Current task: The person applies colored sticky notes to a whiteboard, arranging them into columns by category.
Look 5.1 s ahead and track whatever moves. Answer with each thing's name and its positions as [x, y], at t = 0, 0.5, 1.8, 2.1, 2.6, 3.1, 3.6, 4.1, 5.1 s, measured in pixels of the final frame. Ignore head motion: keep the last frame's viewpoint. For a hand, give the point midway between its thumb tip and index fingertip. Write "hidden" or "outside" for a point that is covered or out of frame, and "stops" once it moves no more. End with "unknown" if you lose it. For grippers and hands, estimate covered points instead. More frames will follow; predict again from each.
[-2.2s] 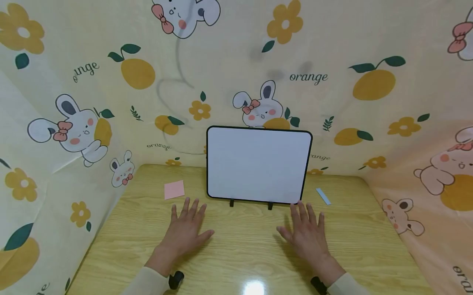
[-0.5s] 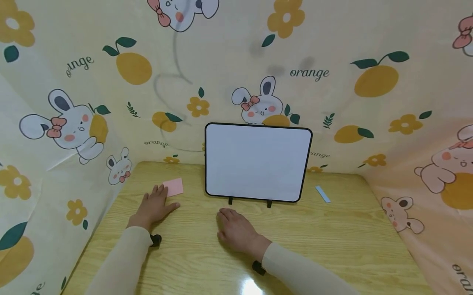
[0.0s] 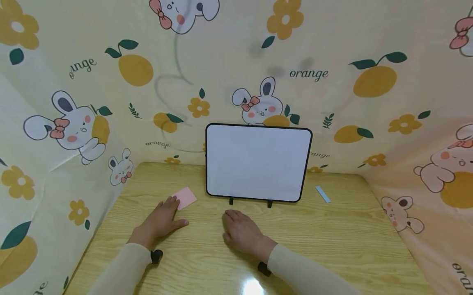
pink sticky note pad: [184, 197] [214, 220] [243, 230] stops
left hand: [188, 211] [214, 233] [243, 236] stops
right hand: [228, 223] [238, 225] [256, 239] [253, 236] [253, 234] [254, 231] [253, 230] [254, 228] [256, 223]

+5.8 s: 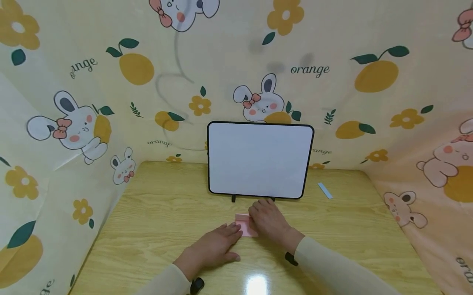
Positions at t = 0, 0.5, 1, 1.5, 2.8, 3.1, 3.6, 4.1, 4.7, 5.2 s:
pink sticky note: [243, 218] [243, 213] [245, 210] [246, 207] [248, 204] [250, 203] [252, 190] [245, 164] [242, 153] [243, 151]
right hand: [257, 217] [257, 209] [259, 206] [259, 203] [265, 202] [266, 200] [266, 191] [260, 170] [255, 158] [256, 157]

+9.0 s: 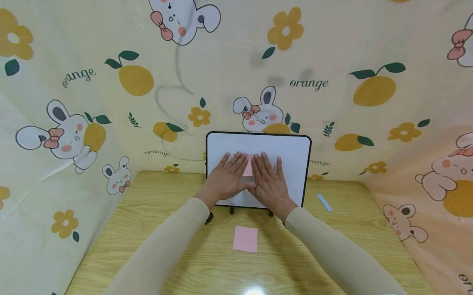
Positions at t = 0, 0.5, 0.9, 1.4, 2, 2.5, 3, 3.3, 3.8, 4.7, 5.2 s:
pink sticky note: [248, 165] [240, 163] [244, 164] [246, 164] [238, 164] [244, 164] [239, 163] [242, 162] stops
left hand: [253, 171] [241, 169] [241, 169] [245, 171] [239, 171] [244, 170] [239, 169] [240, 170] [243, 180] [238, 191] [238, 214]
right hand: [254, 173] [245, 170] [255, 170] [256, 171] [243, 172] [251, 172] [247, 170] [251, 170] [254, 182] [259, 193] [265, 209]

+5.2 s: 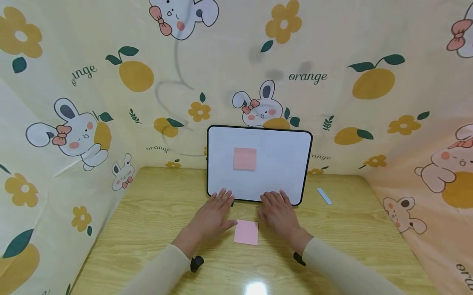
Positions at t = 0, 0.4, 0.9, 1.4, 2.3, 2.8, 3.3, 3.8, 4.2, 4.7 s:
left hand: [239, 209] [241, 231] [246, 239] stops
right hand: [265, 204] [259, 224] [256, 239] [257, 242] [257, 240] [257, 239] [258, 237] stops

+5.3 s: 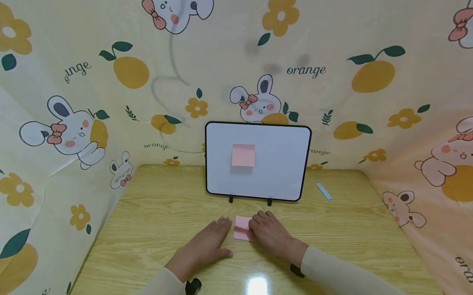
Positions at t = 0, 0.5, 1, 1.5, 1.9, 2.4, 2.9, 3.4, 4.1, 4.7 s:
pink sticky note: [243, 223] [243, 222] [245, 219] [245, 214] [246, 210] [256, 192] [246, 179] [240, 175] [240, 174] [238, 179]
left hand: [237, 236] [243, 248] stops
right hand: [256, 230] [257, 229] [258, 219] [259, 209] [260, 206] [269, 195] [259, 186] [252, 181] [251, 180] [245, 183]

